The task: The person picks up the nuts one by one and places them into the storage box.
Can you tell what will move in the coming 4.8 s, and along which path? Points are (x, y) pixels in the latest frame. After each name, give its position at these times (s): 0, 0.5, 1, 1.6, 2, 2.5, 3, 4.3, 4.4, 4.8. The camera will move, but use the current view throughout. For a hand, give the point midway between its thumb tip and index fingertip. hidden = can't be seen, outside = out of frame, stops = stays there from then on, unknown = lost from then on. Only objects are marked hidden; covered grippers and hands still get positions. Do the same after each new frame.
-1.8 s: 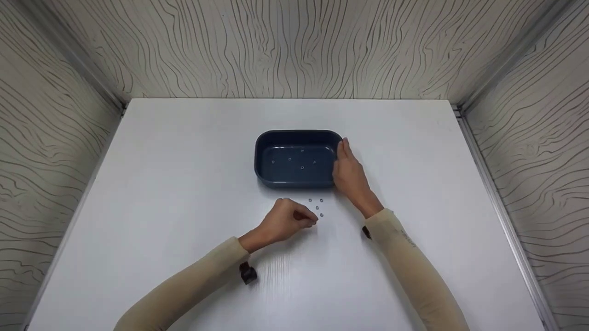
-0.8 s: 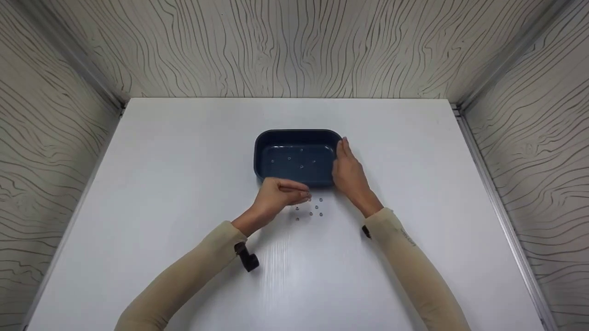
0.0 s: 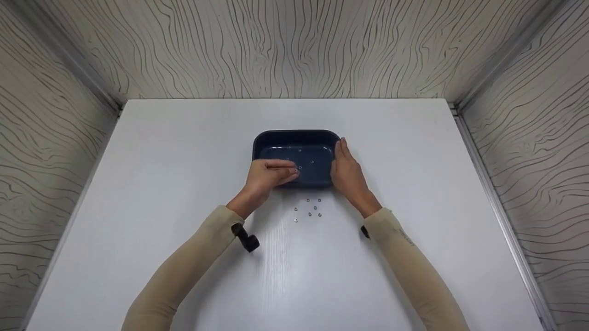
small silver hex nut: (296, 173) (291, 158) (284, 156) (297, 163) stops
left hand: (301, 177) (296, 165) (290, 162) (286, 162) (286, 160) (298, 170) (308, 188) (302, 228) stops

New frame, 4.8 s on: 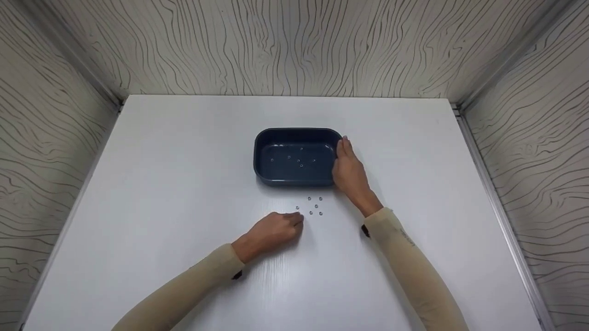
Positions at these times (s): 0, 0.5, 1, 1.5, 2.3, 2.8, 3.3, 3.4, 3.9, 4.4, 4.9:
small silver hex nut: hidden hidden hidden hidden hidden hidden hidden hidden hidden (303, 203) (297, 187)
left hand: (303, 229) (302, 229) (299, 233) (298, 235) (300, 232) (301, 226) (303, 223) (303, 223) (304, 221) (309, 213) (304, 195)

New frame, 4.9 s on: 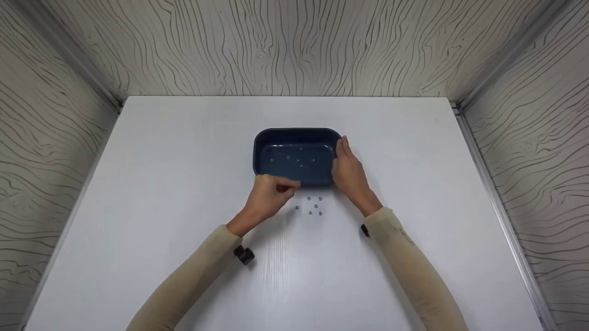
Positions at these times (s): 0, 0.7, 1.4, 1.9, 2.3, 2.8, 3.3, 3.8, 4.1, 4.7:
small silver hex nut: (297, 187) (294, 174) (296, 161) (300, 152) (301, 147) (305, 151) (310, 160) (316, 169) stops
left hand: (304, 195) (302, 181) (301, 168) (305, 158) (306, 153) (312, 156) (310, 156) (318, 174) (318, 192) (304, 218)

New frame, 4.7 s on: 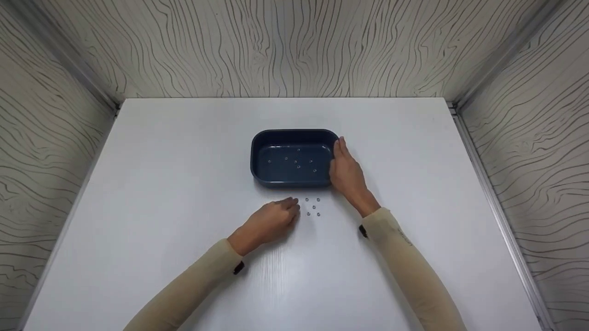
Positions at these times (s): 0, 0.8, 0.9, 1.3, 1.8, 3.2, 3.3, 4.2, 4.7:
small silver hex nut: hidden hidden hidden hidden hidden (302, 181) (301, 178) (293, 152) (286, 152)
left hand: (302, 219) (301, 220) (300, 220) (297, 221) (305, 217) (310, 189) (309, 186) (300, 157) (293, 157)

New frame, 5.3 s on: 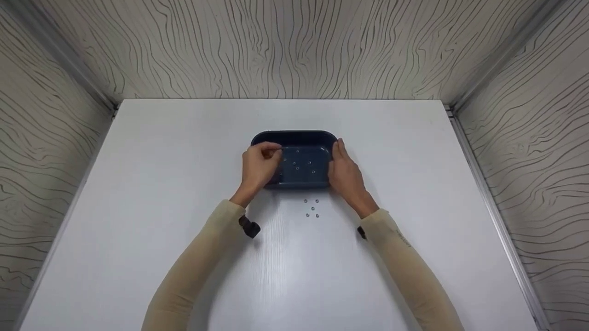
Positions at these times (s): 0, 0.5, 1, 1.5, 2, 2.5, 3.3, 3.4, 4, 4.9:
left hand: (288, 157) (277, 157) (268, 152) (264, 153) stops
right hand: (341, 159) (343, 157) (334, 180) (327, 199) (324, 216) (324, 227) stops

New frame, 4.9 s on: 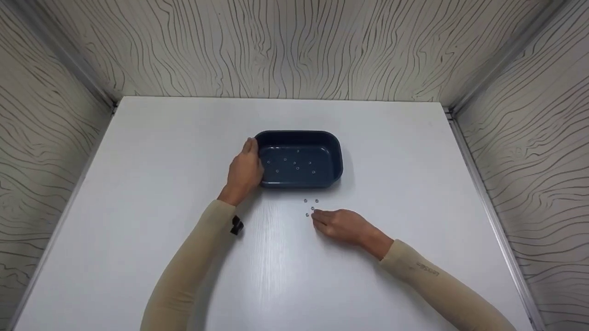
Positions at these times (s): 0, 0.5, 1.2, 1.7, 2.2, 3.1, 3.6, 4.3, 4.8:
small silver hex nut: hidden hidden hidden (311, 199) (316, 187) (325, 165) (318, 154) (315, 147) hidden
right hand: (327, 226) (324, 223) (323, 219) (321, 209) (326, 196) (334, 171) (327, 160) (323, 151) (320, 156)

